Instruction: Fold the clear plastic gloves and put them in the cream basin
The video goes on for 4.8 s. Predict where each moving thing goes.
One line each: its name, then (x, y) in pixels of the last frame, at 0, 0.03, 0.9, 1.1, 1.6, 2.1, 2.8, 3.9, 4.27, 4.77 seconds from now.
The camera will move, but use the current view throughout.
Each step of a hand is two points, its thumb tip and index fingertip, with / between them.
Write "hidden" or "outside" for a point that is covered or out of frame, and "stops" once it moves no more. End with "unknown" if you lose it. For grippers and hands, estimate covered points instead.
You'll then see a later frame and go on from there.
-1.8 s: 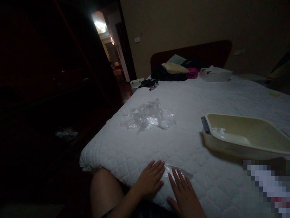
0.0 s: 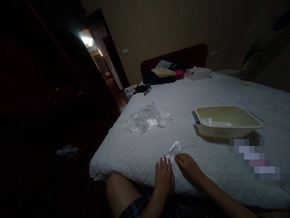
clear plastic glove: (171, 154) (171, 154) (175, 160) (176, 160) (176, 157) (175, 151) stops
left hand: (171, 171)/(169, 158) (171, 173)/(170, 160) (170, 160)/(172, 158) (172, 162)/(174, 160) (171, 158)/(173, 156) (171, 152)/(171, 149) (171, 155)/(173, 146) (171, 153)/(174, 151) (171, 156)/(176, 150) (171, 158)/(174, 150)
right hand: (179, 163)/(172, 158) (179, 163)/(172, 158) (183, 161)/(176, 155) (186, 166)/(176, 159) (182, 161)/(179, 157) (179, 152)/(179, 155) (179, 151)/(182, 152) (179, 159)/(174, 154) (180, 160)/(174, 153) (182, 158)/(177, 153)

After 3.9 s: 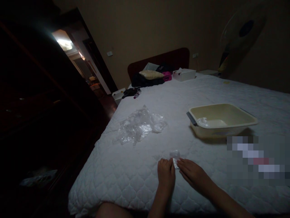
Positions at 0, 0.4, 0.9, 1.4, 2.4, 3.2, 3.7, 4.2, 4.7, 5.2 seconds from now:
clear plastic glove: (175, 159) (175, 158) (176, 159) (176, 164) (197, 130) (199, 124) stops
clear plastic glove: hidden hidden hidden hidden hidden hidden hidden (153, 124) (155, 125) (173, 156)
left hand: (171, 164)/(174, 160) (172, 167)/(177, 160) (172, 170)/(175, 161) (173, 165)/(173, 166) unknown
right hand: (182, 171)/(175, 164) (183, 171)/(176, 164) (185, 168)/(179, 163) (179, 157)/(176, 153) (201, 126)/(201, 126) (201, 123)/(202, 122) unknown

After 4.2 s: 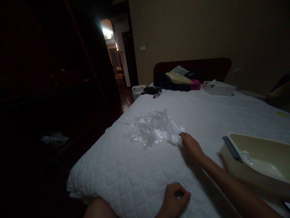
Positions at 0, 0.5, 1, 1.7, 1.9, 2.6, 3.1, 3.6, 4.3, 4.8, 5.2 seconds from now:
clear plastic glove: (174, 133) (175, 135) (199, 188) (194, 196) (194, 201) (206, 197) outside outside (203, 199) (193, 194) (191, 188)
left hand: (187, 193)/(188, 198) (187, 193)/(188, 196) (188, 194)/(177, 170) (171, 171)/(175, 180) (168, 170)/(172, 174) (190, 208)/(195, 199) (182, 190)/(183, 197) (181, 189)/(179, 194) (182, 195)/(177, 186) (166, 188)/(172, 181) (173, 182)/(175, 173)
right hand: (185, 142)/(179, 136) (188, 139)/(186, 139) (210, 169)/(209, 178) (200, 188)/(197, 178) (202, 183)/(200, 185) (218, 186)/(212, 177) outside/(221, 195) outside/(210, 215) (191, 155)/(192, 157) (195, 155)/(193, 152) (207, 172)/(205, 170)

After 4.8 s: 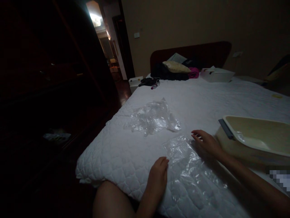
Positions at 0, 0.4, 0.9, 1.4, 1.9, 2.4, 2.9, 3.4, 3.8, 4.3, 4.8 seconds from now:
clear plastic glove: (190, 170) (189, 166) (189, 160) (189, 160) (188, 156) (186, 154) (186, 159) (188, 160) (188, 161) (189, 155) (189, 155)
left hand: (167, 167)/(172, 161) (173, 162)/(174, 154) (172, 175)/(177, 171) (173, 175)/(176, 173) (174, 172)/(175, 163) (173, 173)/(176, 172) (173, 172)/(176, 169) (182, 184)/(183, 183) (181, 183)/(183, 180) (182, 184)/(183, 180) (182, 183)/(186, 177)
right hand: (193, 138)/(191, 136) (203, 151)/(201, 151) (189, 182)/(181, 176) (181, 185)/(177, 179) (182, 169)/(183, 163) (183, 165)/(184, 165) (192, 162)/(189, 156) (199, 186)/(188, 181) (197, 185)/(188, 181) (187, 169)/(189, 172) (185, 170)/(180, 167)

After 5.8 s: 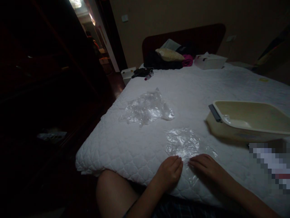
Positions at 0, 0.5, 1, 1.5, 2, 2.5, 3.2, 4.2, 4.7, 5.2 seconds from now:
clear plastic glove: (185, 148) (186, 148) (187, 146) (187, 145) (187, 144) (189, 149) (192, 149) (189, 147) (189, 147) (192, 149)
left hand: (181, 169)/(183, 164) (182, 169)/(183, 165) (183, 171)/(184, 166) (182, 171)/(184, 166) (183, 171)/(185, 167) (189, 173)/(192, 167) (191, 173)/(195, 167) (192, 175)/(194, 169) (191, 175)/(194, 170) (193, 176)/(196, 174)
right hand: (196, 167)/(188, 163) (198, 168)/(188, 165) (194, 167)/(190, 165) (190, 158)/(189, 157) (186, 156)/(182, 153) (210, 162)/(204, 157) (209, 171)/(202, 167) (199, 160)/(193, 157) (201, 160)/(197, 156) (226, 164)/(218, 159)

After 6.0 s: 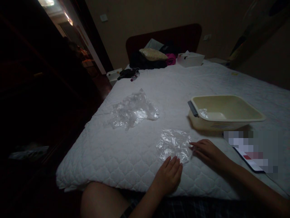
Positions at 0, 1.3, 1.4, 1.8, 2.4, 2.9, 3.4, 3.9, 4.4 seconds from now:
clear plastic glove: (175, 145) (174, 147) (174, 147) (173, 147) (172, 150) (172, 151) (172, 152) (172, 153) (170, 153)
right hand: (196, 151)/(190, 145) (187, 136)/(186, 136) (185, 136)/(186, 136) (185, 138)/(185, 137) (188, 140)/(186, 140) (187, 138)/(188, 141) (185, 145)/(186, 141) (184, 147)/(184, 144) (183, 146)/(184, 146)

